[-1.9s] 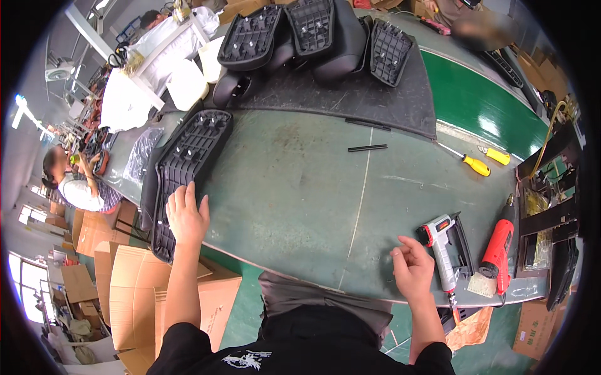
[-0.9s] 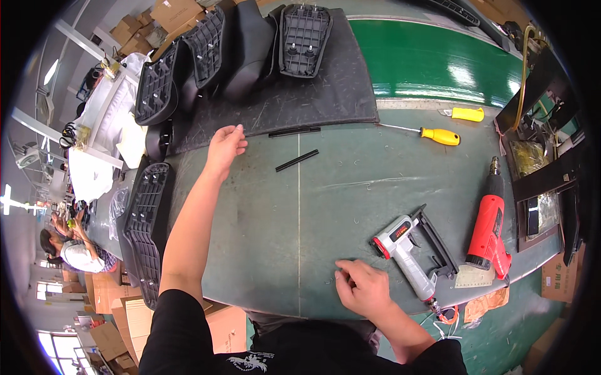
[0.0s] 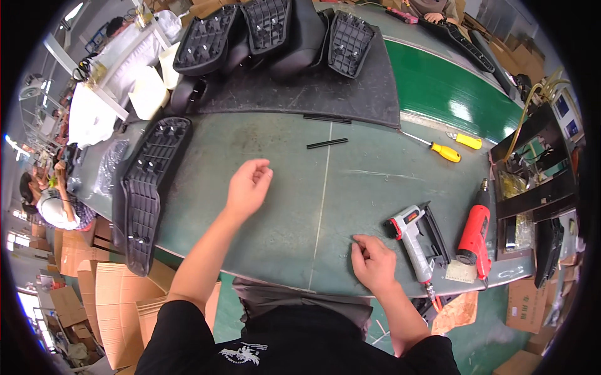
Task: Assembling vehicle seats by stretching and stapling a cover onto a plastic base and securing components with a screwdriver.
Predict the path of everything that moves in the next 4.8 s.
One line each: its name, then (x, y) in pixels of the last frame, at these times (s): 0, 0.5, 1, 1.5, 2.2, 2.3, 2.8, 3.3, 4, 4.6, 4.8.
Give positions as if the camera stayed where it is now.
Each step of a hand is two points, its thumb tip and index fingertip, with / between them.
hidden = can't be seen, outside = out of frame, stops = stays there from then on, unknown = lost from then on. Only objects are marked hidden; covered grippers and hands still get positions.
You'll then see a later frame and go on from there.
black seat with ribbed plastic base: (349, 44) (349, 44) (346, 46) (387, 77) (276, 236) (260, 246) (273, 256) (272, 262) (293, 246) (287, 224) (278, 226)
left hand: (268, 173)/(266, 165) (314, 190)/(316, 183) (318, 193)/(320, 184) (319, 189)/(321, 185) (181, 205)/(204, 186) (159, 217)/(177, 199) (189, 249)/(205, 238) (193, 253)/(210, 244) (203, 245)/(230, 231) (198, 228)/(223, 216) (183, 241)/(203, 228)
right hand: (355, 246)/(356, 240) (397, 140)/(396, 137) (356, 72)/(346, 77) (421, 134)/(413, 131) (412, 284)/(420, 260) (412, 277)/(419, 253) (475, 287)/(481, 258) (459, 318)/(486, 291) (465, 285)/(463, 260) (462, 302)/(460, 272) (472, 307)/(472, 274)

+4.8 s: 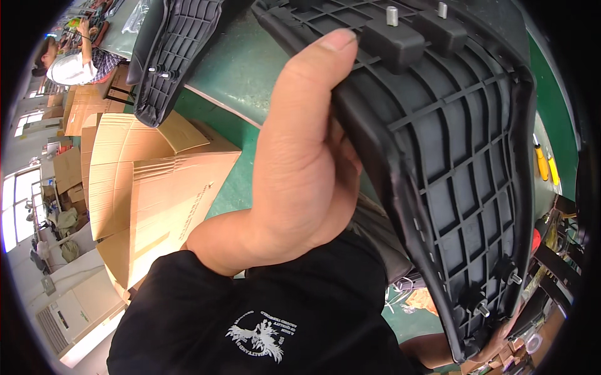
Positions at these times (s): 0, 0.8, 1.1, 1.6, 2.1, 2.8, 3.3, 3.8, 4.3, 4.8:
black seat with ribbed plastic base: (437, 117) (484, 157) (492, 152) (467, 113) (408, 87) (395, 109) (392, 131) (390, 130) (381, 141) (377, 131)
left hand: (300, 43)/(378, 37) (323, 36)/(364, 28) (333, 28)/(374, 19) (372, 10)/(417, 9) (316, 141)/(349, 91) (279, 77)/(301, 47) (325, 80)/(316, 57) (394, 253)/(413, 247) (380, 252)/(395, 239) (380, 227)/(390, 225)
right hand: (497, 323)/(513, 291) (460, 323)/(480, 285) (463, 330)/(483, 289) (455, 312)/(484, 282) (451, 281)/(482, 270) (430, 245)/(462, 212) (430, 240)/(432, 212) (418, 255)/(434, 216) (406, 256)/(430, 210) (418, 247)/(446, 219)

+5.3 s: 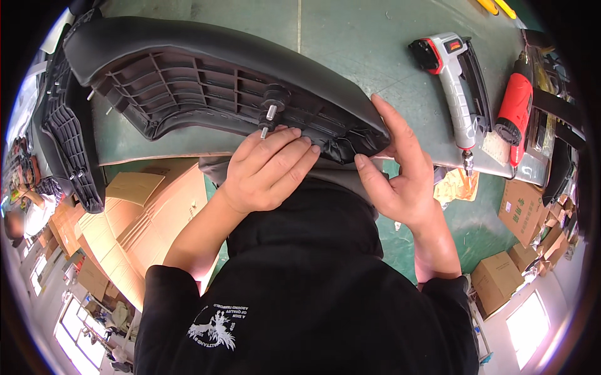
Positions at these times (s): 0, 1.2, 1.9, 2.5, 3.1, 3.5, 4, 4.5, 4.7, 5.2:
black seat with ribbed plastic base: (216, 80) (234, 28) (242, 54) (221, 72) (232, 90) (233, 92) (244, 73) (262, 57) (270, 61) (258, 81)
yellow-handled screwdriver: (485, 4) (485, 4) (485, 4) outside (531, 120) (426, 141) (449, 128) (465, 120) (469, 134) (457, 149)
left hand: (298, 158)/(311, 150) outside (201, 41)/(171, 27) (242, 41)/(268, 2) (249, 54)/(273, 7) (244, 50)/(272, 5) (240, 44)/(271, 3) (238, 52)/(276, 13) (236, 63)/(278, 23) (242, 47)/(290, 22)
right hand: (363, 157)/(375, 98) (370, 120)/(378, 90) (488, 80)/(489, 66) (476, 11)/outside (525, 167)/(528, 130) (426, 181)/(439, 141) (460, 167)/(458, 127) (489, 169)/(476, 127) (493, 186)/(480, 140) (468, 192)/(461, 152)

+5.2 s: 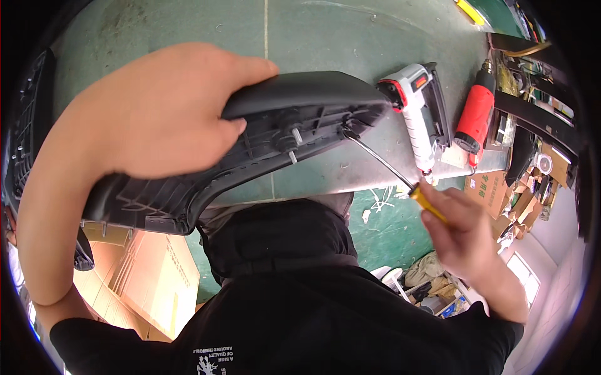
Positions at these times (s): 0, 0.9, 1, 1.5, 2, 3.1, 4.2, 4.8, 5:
black seat with ribbed plastic base: (235, 152) (216, 156) (218, 157) (217, 159) (216, 161) (253, 154) (216, 158) (212, 157) (204, 151)
yellow-handled screwdriver: (414, 189) (404, 225) (401, 224) (413, 228) (400, 220) (407, 201) (386, 208) (368, 207) (390, 227)
right hand: (425, 216)/(418, 185) (401, 228)/(409, 199) (397, 225)/(406, 196) (406, 230)/(413, 202) (399, 215)/(410, 192) (418, 216)/(416, 187) (397, 201)/(388, 178) (380, 194)/(356, 193) (402, 206)/(379, 195)

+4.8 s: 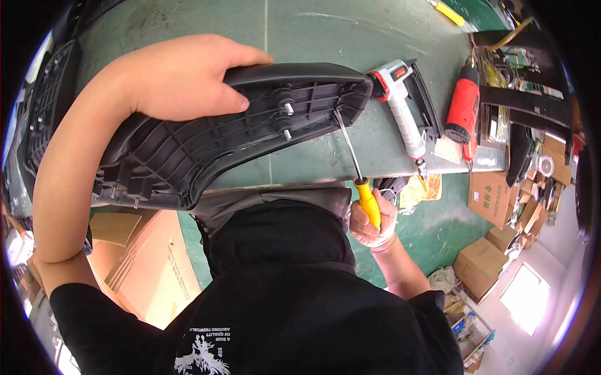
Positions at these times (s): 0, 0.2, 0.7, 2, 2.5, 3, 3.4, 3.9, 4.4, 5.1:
black seat with ribbed plastic base: (216, 133) (210, 128) (212, 142) (211, 132) (215, 136) (217, 142) (215, 151) (208, 126) (210, 134) (214, 128)
yellow-handled screwdriver: (361, 180) (392, 186) (434, 215) (392, 166) (392, 173) (407, 168) (412, 161) (389, 172) (382, 179) (386, 180)
left hand: (229, 100)/(262, 69) (240, 96)/(267, 65) (233, 104)/(258, 71) (230, 95)/(254, 73) (234, 92)/(261, 65) (232, 94)/(255, 71) (235, 102)/(252, 83) (234, 90)/(269, 63) stops
right hand: (378, 189)/(354, 187) (399, 196)/(375, 183) (445, 234)/(446, 212) (407, 191)/(397, 170) (406, 197)/(401, 173) (426, 192)/(418, 171) (431, 178)/(418, 162) (399, 199)/(398, 174) (392, 200)/(391, 178) (402, 198)/(383, 182)

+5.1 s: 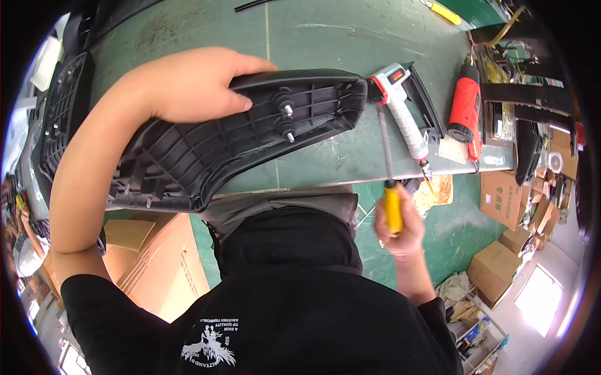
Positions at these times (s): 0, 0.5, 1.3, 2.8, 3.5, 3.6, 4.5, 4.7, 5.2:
black seat with ribbed plastic base: (221, 136) (240, 146) (224, 131) (215, 132) (209, 120) (210, 123) (200, 137) (195, 129) (198, 128)
yellow-handled screwdriver: (390, 182) (449, 216) (401, 172) (412, 149) (423, 180) (417, 185) (411, 157) (411, 164) (409, 170)
left hand: (236, 106)/(268, 75) (237, 121)/(270, 79) (235, 99)/(269, 72) (227, 103)/(249, 90) (307, 152)/(322, 133) (302, 164)/(319, 145) (293, 163)/(324, 148) (285, 159)/(321, 145) (278, 158)/(319, 146)
right hand: (406, 199)/(386, 183) (457, 230)/(460, 211) (415, 201)/(412, 175) (422, 178)/(421, 153) (438, 220)/(439, 181) (434, 221)/(432, 185) (449, 187)/(423, 155) (445, 197)/(417, 167) (425, 199)/(418, 170)

